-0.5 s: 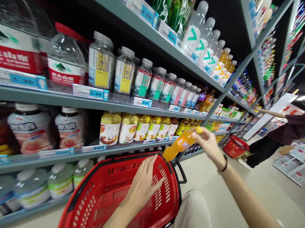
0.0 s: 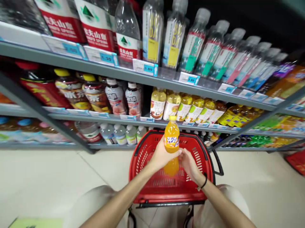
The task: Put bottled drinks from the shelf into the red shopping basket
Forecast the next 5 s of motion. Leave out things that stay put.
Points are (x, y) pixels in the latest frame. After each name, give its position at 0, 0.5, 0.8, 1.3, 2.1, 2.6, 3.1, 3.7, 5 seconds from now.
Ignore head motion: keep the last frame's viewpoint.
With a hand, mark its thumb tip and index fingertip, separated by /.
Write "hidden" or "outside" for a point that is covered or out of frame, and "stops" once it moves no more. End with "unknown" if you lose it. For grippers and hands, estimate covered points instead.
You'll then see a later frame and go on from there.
orange Fanta bottle with yellow cap: (172, 146) (173, 141) (179, 141) (176, 143) (177, 149) (177, 149) (178, 151) (177, 156) (173, 158)
left hand: (182, 150)/(174, 139) (180, 138)/(173, 131) (179, 139)/(172, 127) (181, 146)/(173, 130) (181, 150)/(175, 134) (182, 148)/(175, 132) (182, 149)/(175, 133) (182, 151)/(174, 135) (179, 161)/(173, 140)
right hand: (185, 147)/(176, 147) (177, 160)/(177, 154) (186, 152)/(176, 158) (181, 153)/(173, 157) (180, 156)/(170, 170) (179, 156)/(170, 169) (178, 158)/(169, 175) (179, 162)/(168, 173) (175, 178)/(179, 168)

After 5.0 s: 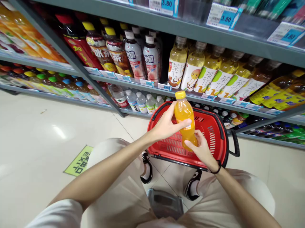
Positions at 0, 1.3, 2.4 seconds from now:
orange Fanta bottle with yellow cap: (185, 122) (194, 113) (193, 116)
left hand: (191, 122)/(187, 103) (193, 113)/(187, 94) (195, 117)/(188, 99)
right hand: (185, 140)/(190, 134) (200, 124)/(189, 130) (199, 125)/(188, 132)

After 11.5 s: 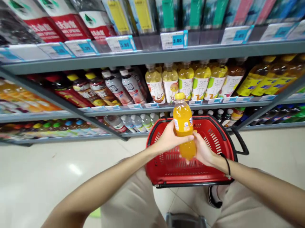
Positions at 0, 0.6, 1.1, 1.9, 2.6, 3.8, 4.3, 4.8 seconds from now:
orange Fanta bottle with yellow cap: (184, 127) (185, 131) (186, 134) (184, 130) (187, 134) (187, 144) (187, 143) (186, 142)
left hand: (195, 138)/(188, 125) (187, 134)/(182, 119) (193, 143)/(184, 120) (189, 136)/(181, 113) (191, 142)/(185, 117) (189, 151)/(188, 130) (189, 151)/(188, 131) (190, 148)/(187, 131)
right hand: (191, 132)/(178, 139) (187, 136)/(178, 143) (187, 136)/(178, 148) (188, 135)/(178, 144) (186, 137)/(180, 156) (184, 143)/(180, 168) (184, 143)/(180, 167) (182, 142)/(178, 151)

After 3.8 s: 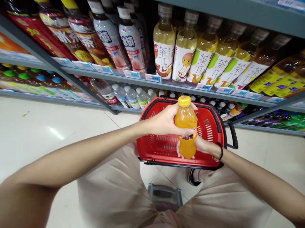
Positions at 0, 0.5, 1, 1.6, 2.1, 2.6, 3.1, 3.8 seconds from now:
orange Fanta bottle with yellow cap: (186, 129) (186, 128) (185, 127) (183, 123) (180, 107) (185, 100) stops
left hand: (193, 136)/(196, 113) (193, 135)/(195, 114) (194, 133)/(193, 114) (192, 111)/(185, 104) (171, 81)/(174, 88) (164, 75)/(171, 82) (162, 75)/(169, 81) (167, 73)/(167, 79)
right hand: (183, 127)/(173, 151) (184, 127)/(173, 150) (181, 126)/(174, 134) (183, 124)/(172, 142) (197, 118)/(187, 124) (201, 121)/(210, 105) (197, 122)/(208, 106) (206, 109)/(193, 117)

